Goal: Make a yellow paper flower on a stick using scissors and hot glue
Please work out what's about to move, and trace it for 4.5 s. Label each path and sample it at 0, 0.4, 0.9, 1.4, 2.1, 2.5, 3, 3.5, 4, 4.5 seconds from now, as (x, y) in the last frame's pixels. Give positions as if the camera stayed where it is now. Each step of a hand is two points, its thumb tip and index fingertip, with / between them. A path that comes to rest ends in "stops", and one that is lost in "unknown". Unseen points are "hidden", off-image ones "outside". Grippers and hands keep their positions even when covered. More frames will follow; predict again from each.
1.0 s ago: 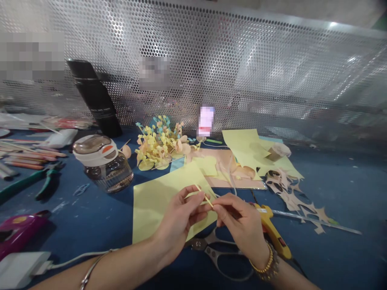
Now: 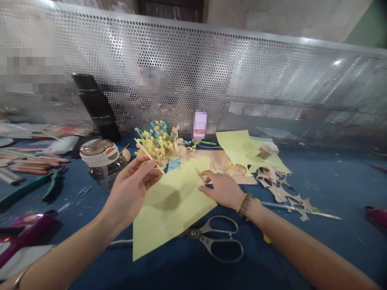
thin yellow paper-wrapped stick: (151, 159) (120, 163) (171, 180) (174, 183) (193, 191) (194, 193) stops
large yellow paper sheet: (172, 205) (177, 172) (152, 196) stops
left hand: (157, 161)/(151, 161) (131, 168)/(128, 167) (174, 181)/(171, 180) (178, 179)/(174, 179) (193, 187)/(190, 187) (195, 188)/(191, 189) (197, 190)/(193, 190) stops
right hand: (200, 189)/(200, 177) (202, 156)/(197, 151) (184, 172)/(178, 167) (208, 211)/(201, 207) (201, 201)/(199, 199) (199, 203)/(200, 202) (199, 205)/(201, 204) (198, 208)/(201, 205) (196, 210)/(201, 206) (196, 211)/(202, 209)

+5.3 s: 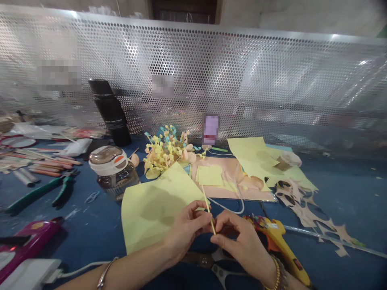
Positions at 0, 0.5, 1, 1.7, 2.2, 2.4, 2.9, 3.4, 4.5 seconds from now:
thin yellow paper-wrapped stick: (209, 210) (210, 212) (209, 212) (209, 213) (209, 213) (209, 214) (205, 211) (193, 197) (203, 223)
left hand: (214, 214)/(209, 209) (214, 215)/(211, 211) (214, 216)/(211, 212) (215, 218)/(210, 213) (215, 221)/(211, 215) (214, 219)/(210, 214) (210, 211)/(205, 208) (195, 193)/(192, 191) (206, 220)/(204, 218)
right hand: (209, 238)/(217, 235) (210, 239)/(218, 235) (209, 242)/(219, 236) (209, 243)/(218, 239) (210, 244)/(218, 240) (210, 243)/(218, 239) (212, 234)/(214, 234) (268, 243)/(260, 228) (207, 245)/(213, 250)

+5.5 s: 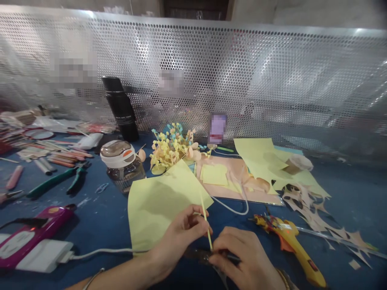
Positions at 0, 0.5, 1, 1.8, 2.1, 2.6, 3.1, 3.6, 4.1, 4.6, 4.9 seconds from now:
thin yellow paper-wrapped stick: (206, 223) (191, 214) (185, 210) (179, 204) (174, 192) (181, 188) (176, 188) (191, 200) (193, 197) stops
large yellow paper sheet: (164, 201) (164, 201) (178, 183) (164, 158) (168, 160) (171, 155) stops
small yellow paper circle: hidden hidden hidden hidden hidden hidden (216, 162) (210, 221) (210, 221) (209, 218) (206, 217)
left hand: (210, 221)/(207, 218) (196, 214)/(191, 211) (191, 215)/(187, 214) (184, 209)/(181, 205) (178, 198)/(177, 194) (183, 187)/(181, 183) (178, 185)/(179, 182) (195, 203)/(194, 201) (197, 200)/(195, 199) (198, 199)/(194, 195) (198, 199)/(194, 196)
right hand: (211, 255)/(215, 258) (205, 185)/(206, 185) (211, 174)/(212, 175) (183, 146)/(183, 147) (188, 153)/(188, 153) (221, 167)/(221, 163) (220, 169)/(221, 166) (213, 229)/(208, 215) (228, 227)/(224, 227) (214, 223)/(210, 212) (210, 221)/(207, 212)

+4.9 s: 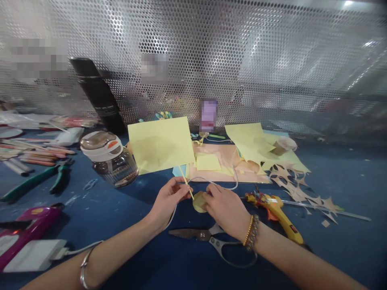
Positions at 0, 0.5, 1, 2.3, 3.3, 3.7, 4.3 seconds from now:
thin yellow paper-wrapped stick: (187, 184) (185, 181) (186, 182) (184, 182) (184, 182) (185, 182) (173, 190)
small yellow paper circle: (201, 201) (200, 201) (200, 203) (200, 204) (206, 211) stops
left hand: (192, 185)/(187, 183) (191, 185)/(188, 183) (191, 185)/(188, 183) (189, 184)/(186, 181) (188, 183)/(184, 181) (188, 184)/(185, 182) (178, 188)/(179, 181)
right hand: (204, 204)/(202, 196) (203, 204)/(199, 197) (203, 205)/(199, 201) (205, 201)/(196, 192) (215, 212)/(205, 209) (221, 202)/(212, 198) (234, 245)/(226, 235)

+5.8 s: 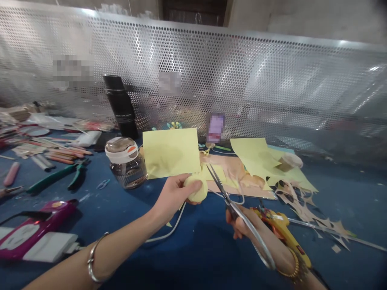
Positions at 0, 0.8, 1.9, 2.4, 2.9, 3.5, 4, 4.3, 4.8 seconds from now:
thin yellow paper-wrapped stick: (181, 206) (181, 206) (181, 206) (181, 206) (184, 200) (211, 197) (209, 196) stops
small yellow paper circle: (197, 189) (197, 193) (179, 168) (208, 217) (206, 215) (210, 211) stops
grey metal scissors: (233, 209) (228, 214) (232, 240) (226, 261) stops
left hand: (204, 183)/(203, 188) (204, 188)/(204, 194) (185, 165)/(186, 169) (194, 186)/(194, 186) (191, 189)/(187, 192) (209, 191)/(210, 200) (211, 199)/(211, 202) (211, 197)/(211, 201) (209, 194)/(208, 199)
right hand: (234, 218)/(234, 228) (232, 226)/(235, 242) (244, 253)/(249, 251) (233, 250)/(226, 242) (209, 234)/(206, 228) (213, 215)/(218, 215) (213, 219)/(214, 220) (213, 221)/(212, 221) (215, 218)/(213, 217)

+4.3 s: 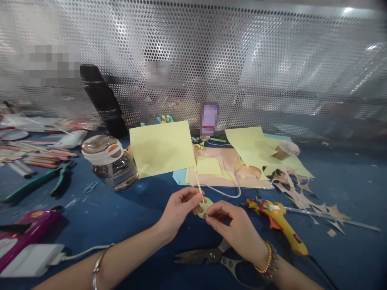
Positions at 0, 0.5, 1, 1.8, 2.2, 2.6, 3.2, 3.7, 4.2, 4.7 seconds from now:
thin yellow paper-wrapped stick: (201, 193) (199, 193) (201, 194) (200, 195) (201, 195) (201, 194) (201, 193) (200, 195) (191, 181) (185, 163)
left hand: (204, 194)/(204, 198) (202, 191)/(202, 196) (202, 192)/(203, 196) (201, 191)/(201, 196) (201, 191)/(201, 196) (202, 191)/(203, 194) (202, 193)/(203, 193) (201, 192)/(198, 188) (194, 181)/(191, 179) (190, 168)/(186, 166)
right hand: (207, 219)/(206, 219) (209, 215)/(208, 214) (208, 214)/(208, 215) (208, 214)/(207, 215) (208, 213)/(208, 215) (207, 214)/(208, 215) (207, 213)/(208, 216) (209, 212)/(209, 214) (255, 227)/(248, 224) (285, 210)/(286, 216)

